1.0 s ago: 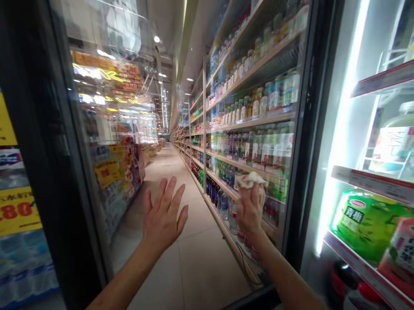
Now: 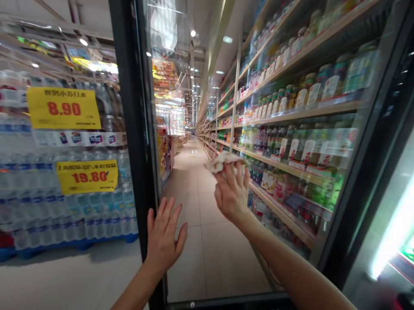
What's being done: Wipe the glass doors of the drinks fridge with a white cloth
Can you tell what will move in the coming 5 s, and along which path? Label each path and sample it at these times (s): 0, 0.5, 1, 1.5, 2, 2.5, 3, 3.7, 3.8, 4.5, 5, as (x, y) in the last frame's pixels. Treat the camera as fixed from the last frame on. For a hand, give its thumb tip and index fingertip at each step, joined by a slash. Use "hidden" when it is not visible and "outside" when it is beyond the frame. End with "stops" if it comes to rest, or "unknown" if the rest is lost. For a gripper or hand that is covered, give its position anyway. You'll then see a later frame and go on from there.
white cloth: (226, 162) (187, 216) (252, 188) (282, 204) (298, 208) (318, 193) (325, 177) (332, 151) (286, 151) (213, 150) (182, 226)
left hand: (184, 223)/(182, 206) (175, 226)/(169, 206) (201, 220)/(197, 202) (207, 218)/(205, 202) (208, 218)/(207, 202) (209, 218)/(207, 201) (209, 217)/(208, 202) (201, 194)/(193, 174) (200, 189)/(190, 169) (185, 190)/(172, 167) (172, 202)/(158, 178)
right hand: (216, 195)/(211, 181) (189, 225)/(181, 215) (241, 214)/(236, 204) (276, 220)/(275, 207) (287, 221)/(290, 207) (286, 208)/(294, 193) (297, 194)/(304, 179) (295, 170)/(304, 154) (273, 173)/(274, 158) (212, 176)/(205, 161) (187, 243)/(173, 235)

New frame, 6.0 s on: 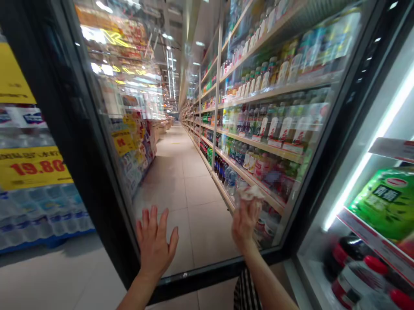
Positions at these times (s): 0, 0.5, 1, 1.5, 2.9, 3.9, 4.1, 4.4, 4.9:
white cloth: (250, 195) (220, 200) (242, 180) (225, 175) (205, 177) outside outside outside outside
left hand: (173, 228)/(166, 211) (173, 226)/(166, 210) (172, 228)/(163, 212) (167, 226)/(154, 210) (160, 219)/(144, 203) (155, 103)/(129, 51) (142, 21)/outside (142, 25)/outside outside
right hand: (241, 211)/(243, 198) (219, 213)/(215, 201) (218, 203)/(219, 190) (212, 198)/(211, 184) (205, 195)/(201, 183) (230, 48)/(231, 7) (193, 19)/outside outside outside

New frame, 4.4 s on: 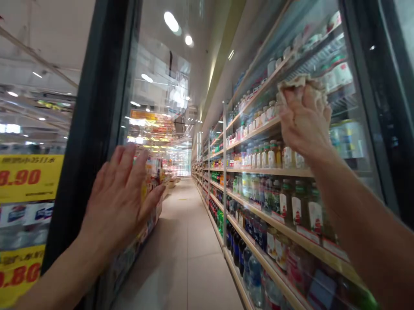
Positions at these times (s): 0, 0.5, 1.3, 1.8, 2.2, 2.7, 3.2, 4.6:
white cloth: (301, 87) (242, 34) (247, 17) (365, 16) (342, 7) outside outside outside
left hand: (164, 190)/(147, 153) (165, 117)/(155, 85) (163, 73)/(149, 47) (178, 47)/(158, 4) (175, 57)/(158, 13) (172, 59)/(157, 9) (173, 57)/(158, 8) outside
right hand: (292, 107)/(284, 97) (225, 64)/(222, 52) (243, 46)/(239, 39) (321, 53)/(325, 42) (306, 39)/(308, 29) (242, 2)/outside (287, 1)/outside (151, 11)/(140, 2)

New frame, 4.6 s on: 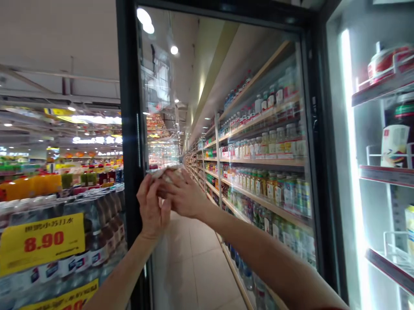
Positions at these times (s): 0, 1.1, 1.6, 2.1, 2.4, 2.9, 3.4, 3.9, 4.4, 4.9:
white cloth: (166, 174) (246, 170) (250, 175) (200, 173) (224, 188) (165, 167) (191, 168) (228, 187) (196, 172) (198, 198)
left hand: (169, 199)/(159, 181) (196, 194)/(184, 174) (253, 194)/(249, 172) (202, 180)/(201, 161) (222, 195)/(225, 177) (182, 177)/(183, 162) (196, 177)/(195, 163) (219, 188)/(223, 173) (204, 187)/(203, 172) (201, 211)/(206, 196)
right hand: (174, 192)/(164, 182) (248, 185)/(244, 172) (239, 198)/(234, 182) (257, 195)/(261, 179) (249, 201)/(247, 185) (240, 197)/(242, 181) (239, 199)/(240, 183) (240, 194)/(242, 177) (246, 190)/(249, 173) (247, 190)/(250, 173)

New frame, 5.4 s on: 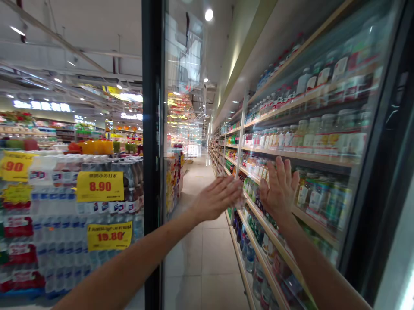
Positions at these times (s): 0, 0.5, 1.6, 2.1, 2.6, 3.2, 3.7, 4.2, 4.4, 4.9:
white cloth: (235, 195) (208, 134) (197, 168) (231, 144) (259, 156) (203, 124) (216, 215) (215, 197) (228, 218) (237, 144)
left hand: (223, 188)/(234, 176) (219, 157)/(221, 140) (198, 182)/(203, 168) (232, 160)/(237, 143) (251, 150)/(258, 136) (211, 141)/(212, 126) (204, 206)/(215, 196) (209, 210)/(220, 200) (217, 209)/(230, 201) (241, 167)/(246, 150)
right hand: (262, 180)/(268, 161) (261, 179)/(267, 161) (261, 179)/(267, 161) (265, 179)/(275, 162) stops

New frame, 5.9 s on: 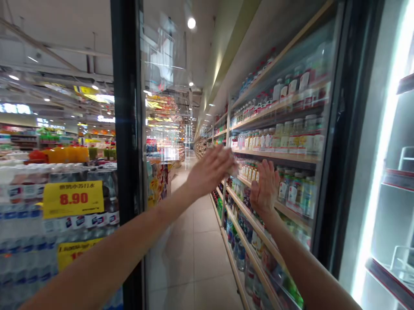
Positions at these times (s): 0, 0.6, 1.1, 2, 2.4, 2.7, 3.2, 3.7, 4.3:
white cloth: (229, 163) (211, 169) (251, 156) (227, 190) (250, 182) (246, 192) (251, 196) (237, 202) (287, 206)
left hand: (224, 175)/(232, 161) (195, 181)/(193, 159) unknown
right hand: (256, 181)/(261, 163) (201, 179)/(206, 159) (249, 168)/(252, 153) (242, 193)/(241, 179) (255, 190)/(257, 175) (251, 200)/(254, 185) (255, 205)/(259, 189) (240, 214)/(237, 200) (270, 214)/(278, 200)

